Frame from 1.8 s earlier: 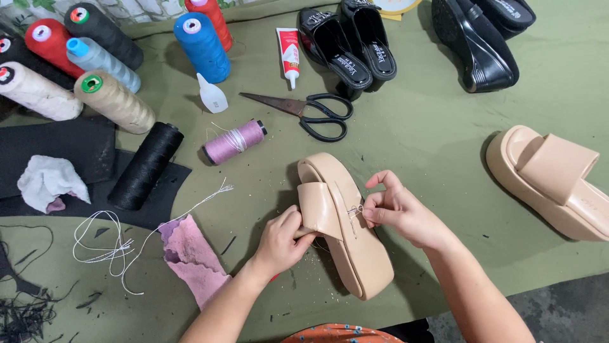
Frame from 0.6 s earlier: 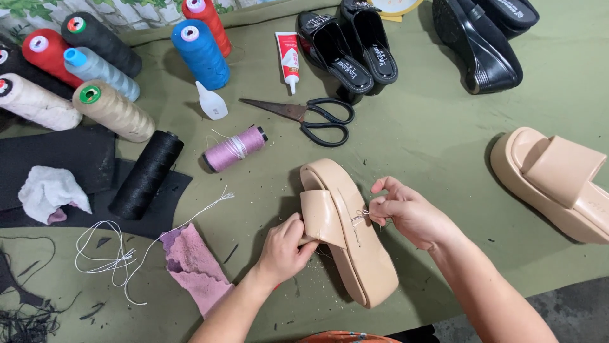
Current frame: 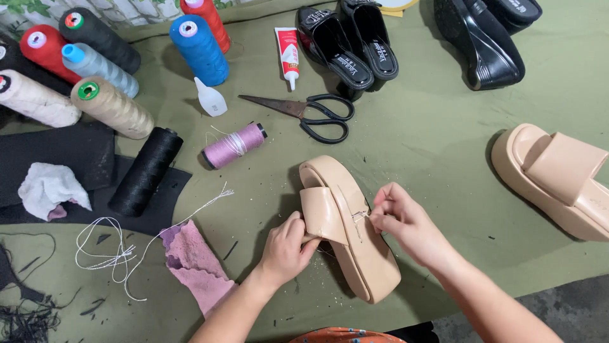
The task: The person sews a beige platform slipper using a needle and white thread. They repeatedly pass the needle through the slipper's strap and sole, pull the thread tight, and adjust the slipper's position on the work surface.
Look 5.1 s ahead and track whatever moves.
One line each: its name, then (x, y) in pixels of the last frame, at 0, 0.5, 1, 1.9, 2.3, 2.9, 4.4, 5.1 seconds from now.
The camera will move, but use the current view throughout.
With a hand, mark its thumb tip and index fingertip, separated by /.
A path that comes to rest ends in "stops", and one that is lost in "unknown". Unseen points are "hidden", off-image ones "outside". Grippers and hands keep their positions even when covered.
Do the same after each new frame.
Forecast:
beige platform slipper: (348, 228) (351, 221) (350, 213) (355, 177) (355, 178) (355, 183) (362, 172) (356, 189)
wooden-handled awl needle: (309, 238) (327, 239) (333, 234) (349, 196) (348, 198) (347, 206) (332, 229) (268, 208)
white sewing thread: (364, 214) (372, 205) (375, 201) (374, 159) (373, 161) (356, 228) stops
left hand: (317, 236)/(301, 242) (335, 240)/(318, 244) (345, 238)/(325, 237) (359, 204)/(340, 204) (355, 202)/(342, 210) (349, 210)/(347, 219) (330, 243)/(320, 256) (271, 221)/(261, 219)
right hand: (374, 219)/(374, 203) (394, 217)/(376, 217) (362, 235)/(378, 213) (372, 181)/(381, 170) (374, 184)/(380, 175) (374, 187)/(380, 178) (382, 163)/(385, 160) (378, 180)/(376, 173)

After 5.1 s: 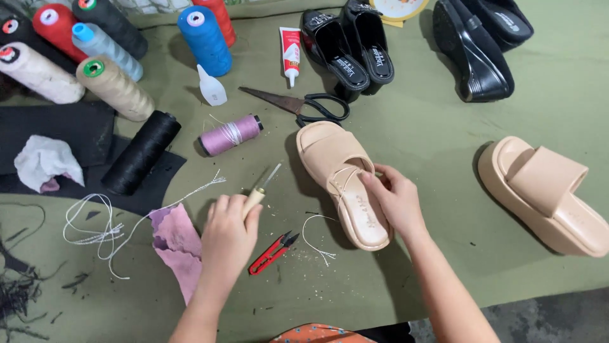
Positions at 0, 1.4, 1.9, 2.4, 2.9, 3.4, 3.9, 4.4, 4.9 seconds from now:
wooden-handled awl needle: (257, 195) (254, 207) stops
white sewing thread: (310, 232) (340, 188) (340, 189) (341, 188) (341, 189) stops
left hand: (259, 209)/(250, 207) (322, 197)/(324, 204) (320, 202)/(323, 206) (324, 197)/(323, 208) (328, 188)/(323, 194) (329, 195)/(330, 199) (331, 200)/(329, 212) (332, 199)/(327, 210) (328, 196)/(328, 206)
right hand: (365, 177)/(365, 171) (343, 214)/(338, 201) (347, 213)/(341, 202) (347, 212)/(338, 201) (348, 213)/(341, 203) (352, 212)/(351, 201) (355, 211)/(348, 202) (352, 213)/(342, 208) (354, 213)/(343, 207)

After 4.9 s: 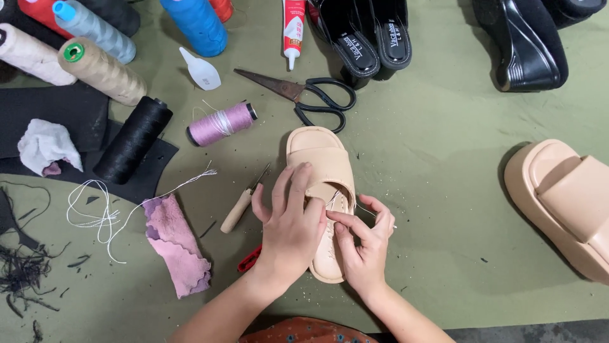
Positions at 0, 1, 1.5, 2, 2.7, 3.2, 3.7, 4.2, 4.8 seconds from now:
beige platform slipper: (324, 202) (323, 205) (326, 203) (329, 202) (329, 206) (329, 206) (329, 206) (329, 206) (339, 206)
white sewing thread: (333, 199) (328, 198) (341, 199) (340, 199) (304, 196) (362, 189) (362, 189) (367, 189) (382, 186)
left hand: (314, 204)/(312, 217) (310, 204)/(307, 223) (324, 191)/(327, 204) (326, 200)/(317, 208) (218, 188)/(216, 217) (303, 182)/(292, 190) (286, 185)/(279, 200) (240, 186)/(240, 202) (334, 202)/(351, 172)
right hand: (342, 225)/(330, 217) (338, 224)/(332, 215) (338, 225)/(333, 216) (338, 225)/(332, 216) (359, 214)/(360, 194) (410, 182)/(400, 192) (479, 160)/(462, 168) (492, 156)/(491, 171) (395, 185)/(395, 195)

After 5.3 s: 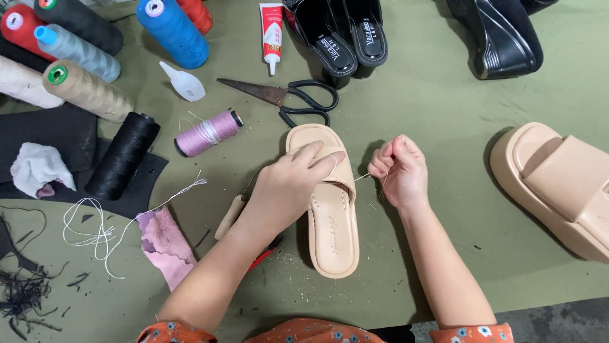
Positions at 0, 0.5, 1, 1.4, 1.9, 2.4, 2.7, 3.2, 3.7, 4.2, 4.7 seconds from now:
beige platform slipper: (325, 199) (326, 198) (330, 199) (331, 197) (333, 197) (329, 199) (311, 207) (309, 207) (287, 209) (279, 208) (276, 208)
white sewing thread: (362, 177) (365, 174) (366, 174) (363, 175) (366, 176) (368, 176) (367, 169) (390, 171) (386, 157) (366, 162) (358, 167)
left hand: (305, 166)/(327, 161) (305, 165)/(318, 168) (309, 166)/(323, 166) (315, 163)/(325, 161) (320, 163)/(330, 155) (296, 178)/(320, 156) (267, 197)/(277, 161) (266, 200)/(280, 160) (257, 184)/(266, 154) (251, 185)/(256, 151) (243, 185)/(252, 157)
right hand: (400, 138)/(390, 154) (401, 130)/(394, 147) (378, 146)/(378, 157) (366, 172)/(388, 182) (371, 172)/(395, 182) (382, 161)/(399, 179) (410, 137)/(414, 158) (470, 132)/(467, 150) (313, 224)/(337, 185) (277, 227)/(318, 182) (283, 222)/(310, 179)

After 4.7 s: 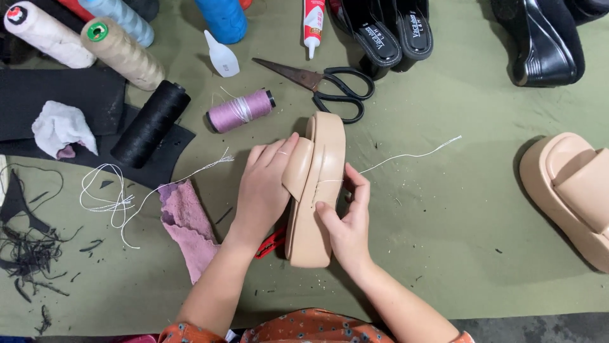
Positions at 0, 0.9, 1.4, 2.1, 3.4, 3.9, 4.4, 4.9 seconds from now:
beige platform slipper: (314, 190) (319, 190) (356, 192) (357, 193) (346, 192) (326, 188) (319, 183) (325, 183)
white sewing thread: (403, 156) (404, 155) (410, 155) (412, 154) (419, 179) (389, 174) (339, 177) (342, 182)
left hand: (281, 164)/(296, 136) (292, 165)/(301, 136) (319, 186)/(327, 149) (356, 203)/(362, 183) (321, 195)/(319, 190) (285, 183)/(294, 185) (274, 169)/(276, 172) (282, 167)/(285, 169)
right hand: (318, 205)/(348, 165) (326, 201)/(354, 166) (385, 196)/(389, 174) (386, 188)/(383, 195) (462, 160)/(454, 170) (456, 133)/(442, 146) (363, 151)/(370, 117) (355, 156)/(352, 129)

